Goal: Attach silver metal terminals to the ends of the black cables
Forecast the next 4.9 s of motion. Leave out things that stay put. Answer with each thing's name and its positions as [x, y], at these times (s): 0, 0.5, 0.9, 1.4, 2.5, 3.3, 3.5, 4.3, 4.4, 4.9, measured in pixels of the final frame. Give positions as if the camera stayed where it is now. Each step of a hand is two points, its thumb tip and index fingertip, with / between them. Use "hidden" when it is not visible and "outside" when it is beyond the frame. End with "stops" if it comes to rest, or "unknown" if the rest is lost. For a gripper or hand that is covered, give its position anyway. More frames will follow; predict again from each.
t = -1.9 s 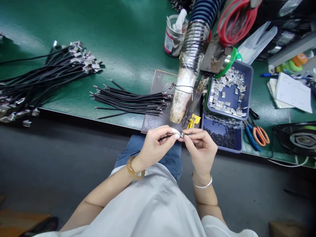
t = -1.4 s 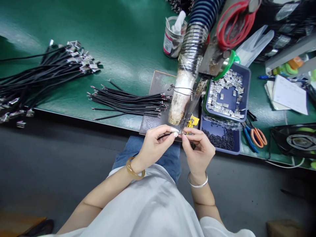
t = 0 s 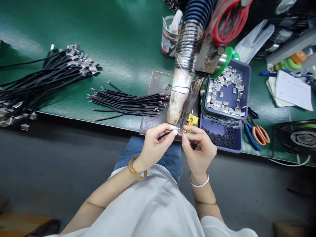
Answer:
short black cable: [162, 136] [161, 137] [161, 139] [161, 135] [161, 157] [163, 142] [163, 143] [164, 145] [164, 145] [162, 145]
thin solder wire: hidden hidden hidden hidden [206, 110] [201, 112] [200, 112] [198, 113] [198, 112] hidden
left hand: [177, 132]/[179, 133] [176, 133]/[178, 134] [176, 135]/[178, 136] [176, 132]/[179, 133] [175, 166]/[176, 169] [182, 141]/[180, 143] [181, 141]/[181, 144] [180, 142]/[182, 143] [179, 142]/[182, 143] [178, 147]/[184, 147]
right hand: [183, 136]/[184, 139] [183, 137]/[183, 140] [182, 137]/[183, 139] [182, 134]/[180, 136] [205, 141]/[203, 144] [213, 137]/[216, 139] [192, 143]/[191, 143] [186, 141]/[183, 144] [186, 141]/[183, 144] [187, 139]/[188, 143]

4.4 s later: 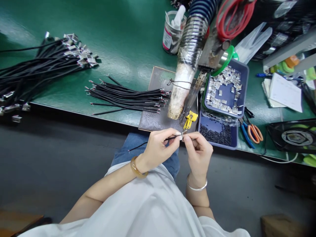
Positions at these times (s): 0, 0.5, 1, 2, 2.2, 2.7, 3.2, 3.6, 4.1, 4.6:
short black cable: [164, 140] [162, 140] [160, 139] [163, 140] [162, 140] [163, 141] [161, 141] [159, 141] [161, 136] [161, 133]
left hand: [179, 137]/[181, 139] [178, 142]/[184, 142] [178, 137]/[180, 136] [179, 138]/[179, 140] [176, 136]/[175, 137] [177, 137]/[174, 139] [177, 142]/[177, 145] [176, 138]/[175, 141] [175, 131]/[178, 133] [176, 128]/[179, 131]
right hand: [186, 136]/[182, 140] [187, 134]/[187, 138] [192, 141]/[192, 134] [208, 124]/[209, 126] [211, 126]/[211, 129] [184, 135]/[181, 138] [181, 137]/[183, 146] [193, 138]/[194, 137] [183, 134]/[184, 135] [183, 131]/[183, 132]

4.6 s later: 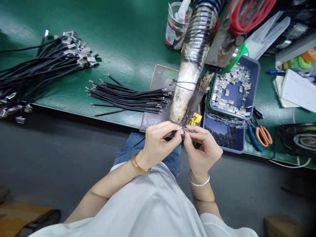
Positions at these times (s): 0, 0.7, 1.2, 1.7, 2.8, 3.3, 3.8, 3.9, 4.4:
short black cable: [163, 136] [164, 136] [156, 149] [171, 168] [155, 154] [145, 169] [144, 155] [144, 150] [161, 142]
silver metal terminal: hidden hidden hidden hidden hidden hidden [239, 98] [240, 111] [204, 139]
thin solder wire: hidden hidden hidden [199, 125] hidden hidden hidden hidden [206, 112]
left hand: [179, 131]/[182, 134] [178, 133]/[180, 136] [171, 170]/[170, 177] unknown

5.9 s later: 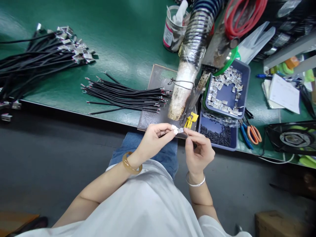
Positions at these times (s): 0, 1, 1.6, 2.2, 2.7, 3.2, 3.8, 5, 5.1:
silver metal terminal: [181, 130] [183, 127] [184, 125] [184, 127] [183, 130] [183, 127] [184, 138] [182, 137] [182, 135]
left hand: [180, 132]/[179, 135] [181, 128]/[179, 131] [179, 128]/[180, 130] [178, 129]/[179, 132] [178, 132]/[179, 135] [178, 130]/[181, 130] [178, 138]/[184, 140] [178, 137]/[175, 143] [178, 136]/[175, 142]
right hand: [186, 139]/[187, 139] [182, 136]/[183, 140] [182, 135]/[183, 136] [182, 137]/[183, 139] [183, 137]/[182, 137] [182, 135]/[183, 136] [189, 133]/[191, 135] [212, 144]/[217, 141] [206, 143]/[212, 139]

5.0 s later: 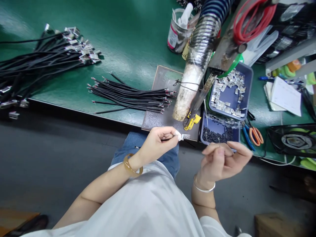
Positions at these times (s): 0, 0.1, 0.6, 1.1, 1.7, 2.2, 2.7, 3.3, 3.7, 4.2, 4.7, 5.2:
short black cable: [162, 139] [162, 139] [164, 132] [163, 132] [161, 134] [64, 112] hidden hidden hidden hidden [128, 104] [121, 105]
silver metal terminal: [187, 137] [187, 135] [187, 128] [187, 128] [186, 130] [111, 91] hidden hidden hidden hidden hidden hidden
thin solder wire: [206, 115] [204, 116] hidden hidden hidden hidden [206, 129] hidden hidden hidden hidden hidden
left hand: [183, 138]/[179, 143] [183, 137]/[180, 142] [179, 129]/[183, 132] [180, 129]/[183, 132] [179, 130]/[182, 133] [106, 94]/[108, 96] [119, 70]/[121, 75] [154, 117]/[154, 110] [157, 106]/[157, 109] [156, 96]/[158, 101] [154, 100]/[158, 102] [155, 101]/[157, 101]
right hand: [217, 145]/[222, 142] [211, 143]/[217, 140] [187, 135]/[188, 135] [187, 136]/[189, 140] [184, 139]/[185, 141] unknown

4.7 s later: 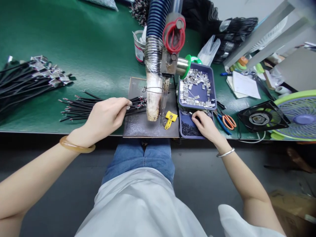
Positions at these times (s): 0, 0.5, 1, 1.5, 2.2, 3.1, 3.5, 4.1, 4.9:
short black cable: [101, 116] [95, 118] [105, 123] [132, 141] [143, 142] [145, 142] [144, 139] [143, 134] [143, 135]
silver metal terminal: hidden hidden [191, 119] [195, 119] [166, 131] [164, 132] [165, 134] [162, 126] [163, 127]
thin solder wire: hidden hidden [178, 87] [176, 96] [172, 112] stops
left hand: [127, 107]/[132, 109] [129, 108]/[132, 108] [128, 115]/[135, 112] [150, 134]/[152, 137] [163, 133]/[161, 145] [165, 135]/[161, 144] [163, 135]/[163, 137] [160, 129]/[160, 131] [159, 130]/[161, 134]
right hand: [194, 117]/[194, 119] [210, 119]/[205, 114] [194, 118]/[196, 121] [194, 120]/[197, 124] [168, 136]/[167, 134] [165, 139]/[163, 138] [169, 141]/[168, 139] [165, 133]/[164, 134] [164, 134]/[164, 136]

